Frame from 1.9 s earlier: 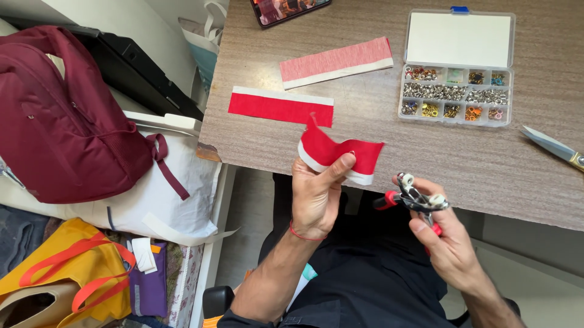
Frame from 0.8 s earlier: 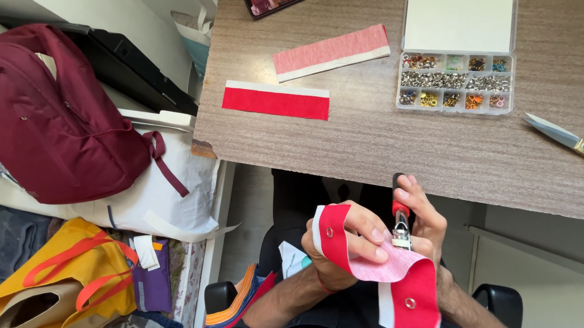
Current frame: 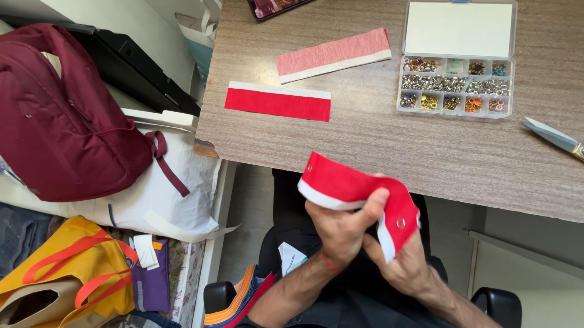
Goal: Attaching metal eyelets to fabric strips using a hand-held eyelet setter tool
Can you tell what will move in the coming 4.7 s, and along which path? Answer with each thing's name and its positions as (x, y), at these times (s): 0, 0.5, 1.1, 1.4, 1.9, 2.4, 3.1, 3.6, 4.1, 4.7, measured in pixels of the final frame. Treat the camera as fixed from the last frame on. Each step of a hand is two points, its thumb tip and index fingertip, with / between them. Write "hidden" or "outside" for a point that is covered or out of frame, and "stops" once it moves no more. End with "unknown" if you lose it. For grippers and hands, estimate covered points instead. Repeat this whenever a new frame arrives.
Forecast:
red and white fabric strip with eyelets: (365, 190) (368, 184) (366, 183) (360, 176) (376, 181) (375, 194) (372, 197) (373, 185) (370, 205) (371, 189)
eyelet setter pliers with red and black handles: hidden hidden (389, 210) (375, 200) (393, 197) (398, 192) (404, 186) (406, 184) (399, 201) (416, 181)
left hand: (385, 190)/(373, 179) (387, 186)/(368, 165) (377, 183)/(352, 165) (361, 175)/(337, 156) (392, 184)/(373, 169) (404, 217)/(367, 173) (409, 201)/(372, 167) (368, 243)/(422, 173) (372, 251)/(426, 180) (310, 233)/(339, 124)
right hand: (362, 233)/(380, 184) (398, 250)/(414, 187) (408, 177)/(406, 174) (398, 174)/(391, 153) (366, 214)/(371, 174) (393, 219)/(366, 193) (358, 189)/(364, 193) (360, 201)/(372, 201) (355, 211)/(369, 191) (392, 187)/(396, 186)

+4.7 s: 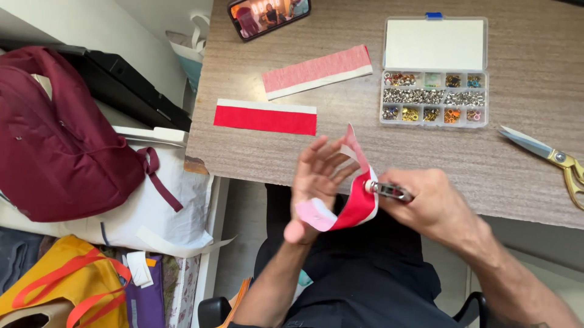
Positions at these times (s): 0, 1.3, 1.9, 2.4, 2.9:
red and white fabric strip with eyelets: (358, 199) (344, 172) (350, 170) (311, 157) (306, 153)
eyelet setter pliers with red and black handles: (394, 191) (390, 157) (386, 136) stops
left hand: (295, 246)/(321, 138) (333, 188)/(316, 194) (350, 190)/(330, 152) (277, 158)/(265, 149) (316, 197)/(300, 167)
right hand: (377, 196)/(381, 195) (377, 176)/(398, 140) (375, 213)/(373, 206) (352, 156)/(357, 139) (312, 207)/(315, 164)

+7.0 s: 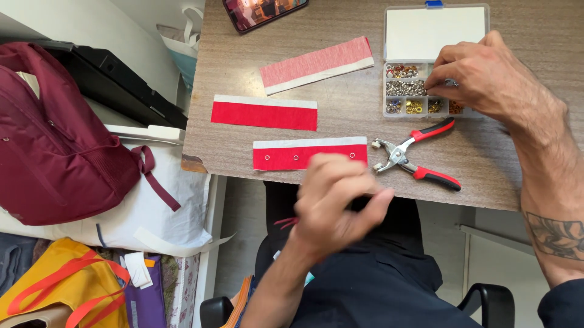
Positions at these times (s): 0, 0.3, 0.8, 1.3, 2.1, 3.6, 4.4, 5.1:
eyelet setter pliers with red and black handles: (407, 157) (407, 157) (407, 157) (413, 168) (418, 200) (414, 264) (400, 256) (390, 257)
small silver eyelet: hidden hidden hidden hidden (463, 180) (408, 236) hidden hidden
left hand: (389, 195)/(374, 195) (402, 171)/(390, 159) (393, 173)/(378, 157) (404, 165)/(399, 153) (409, 214)/(408, 180) (406, 266)/(402, 256) (394, 259)/(398, 248) (384, 259)/(387, 250)
right hand: (429, 94)/(435, 91) (429, 91)/(436, 89) (431, 109)/(430, 100) (427, 155)/(419, 149) (458, 184)/(462, 179) (415, 247)/(402, 239) (462, 92)/(469, 88) (460, 85)/(468, 78)

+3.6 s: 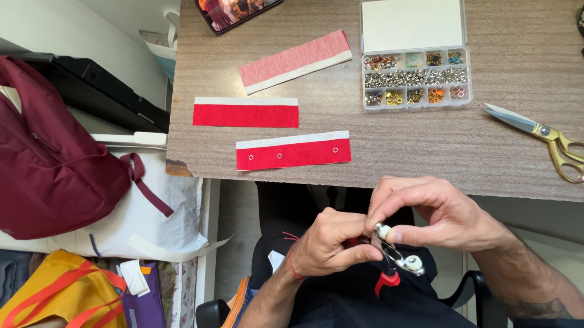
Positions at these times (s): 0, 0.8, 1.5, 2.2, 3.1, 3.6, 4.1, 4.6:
eyelet setter pliers with red and black handles: (390, 255) (373, 248) (365, 249) (371, 247) (375, 247) (379, 248) (377, 248) (377, 215)
left hand: (380, 257)/(378, 247) (366, 251)/(372, 240) (356, 251)/(362, 242) (363, 249)/(370, 239) (367, 251)/(375, 240) (371, 252)/(378, 242) (371, 252)/(379, 242) (374, 229)/(370, 206)
right hand: (385, 237)/(372, 231) (436, 81)/(443, 76) (434, 74)/(442, 66) (443, 82)/(438, 76) (442, 80)/(438, 72) (445, 82)/(439, 79) (455, 69)/(450, 61) (442, 167)/(443, 166)

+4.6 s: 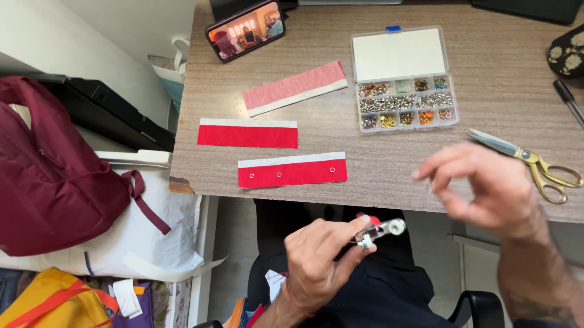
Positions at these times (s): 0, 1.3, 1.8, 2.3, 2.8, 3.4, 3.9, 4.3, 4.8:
red and white fabric strip with eyelets: (292, 170) (292, 170) (292, 170) (292, 170) (292, 170) (292, 170) (292, 170) (290, 167) (295, 189)
eyelet setter pliers with red and black handles: (374, 231) (350, 190) (351, 193) (356, 199) (360, 198) (350, 236) (358, 243) (339, 235) (335, 233)
small silver eyelet: (430, 189) (377, 181) hidden hidden hidden hidden hidden hidden hidden
left hand: (371, 243)/(367, 221) (358, 206)/(354, 188) (351, 213)/(357, 198) (352, 220)/(362, 205) (359, 211)/(357, 198) (328, 235)/(343, 224) (342, 232)/(355, 221) (285, 172)/(279, 168) (287, 210)/(280, 207)
right hand: (434, 187)/(434, 185) (378, 192)/(385, 185) (387, 199)/(397, 191) (389, 203)/(387, 186) (385, 198)/(385, 180) (401, 255)/(337, 220) (356, 271)/(347, 217) (322, 254)/(318, 233) (319, 256)/(317, 232)

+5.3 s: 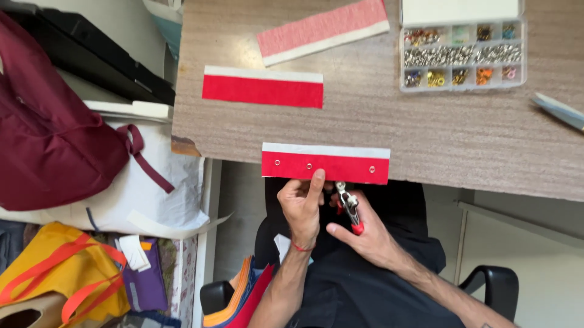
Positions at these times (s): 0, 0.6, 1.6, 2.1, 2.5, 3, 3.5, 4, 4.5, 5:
red and white fabric strip with eyelets: (326, 164) (349, 183) (356, 186) (357, 186) (356, 184) (358, 179) (354, 178) (357, 182) (355, 196) (354, 188)
eyelet setter pliers with red and black handles: (349, 205) (367, 211) (371, 211) (371, 209) (371, 208) stops
left hand: (321, 174)/(326, 191) (357, 193)/(344, 184) (367, 197)/(351, 186) (367, 197)/(351, 185) (372, 202)/(352, 186) (340, 197)/(317, 165) (316, 194)/(314, 165) (387, 213)/(328, 167) (391, 203)/(343, 175) (373, 197)/(351, 177)
right hand: (329, 228)/(335, 197) (344, 219)/(362, 181) (344, 217)/(365, 187) (345, 216)/(364, 189) (346, 217)/(363, 193) (341, 214)/(359, 204) (340, 215)/(361, 205) (343, 220)/(357, 204) (345, 217)/(350, 214) (350, 214)/(358, 220)

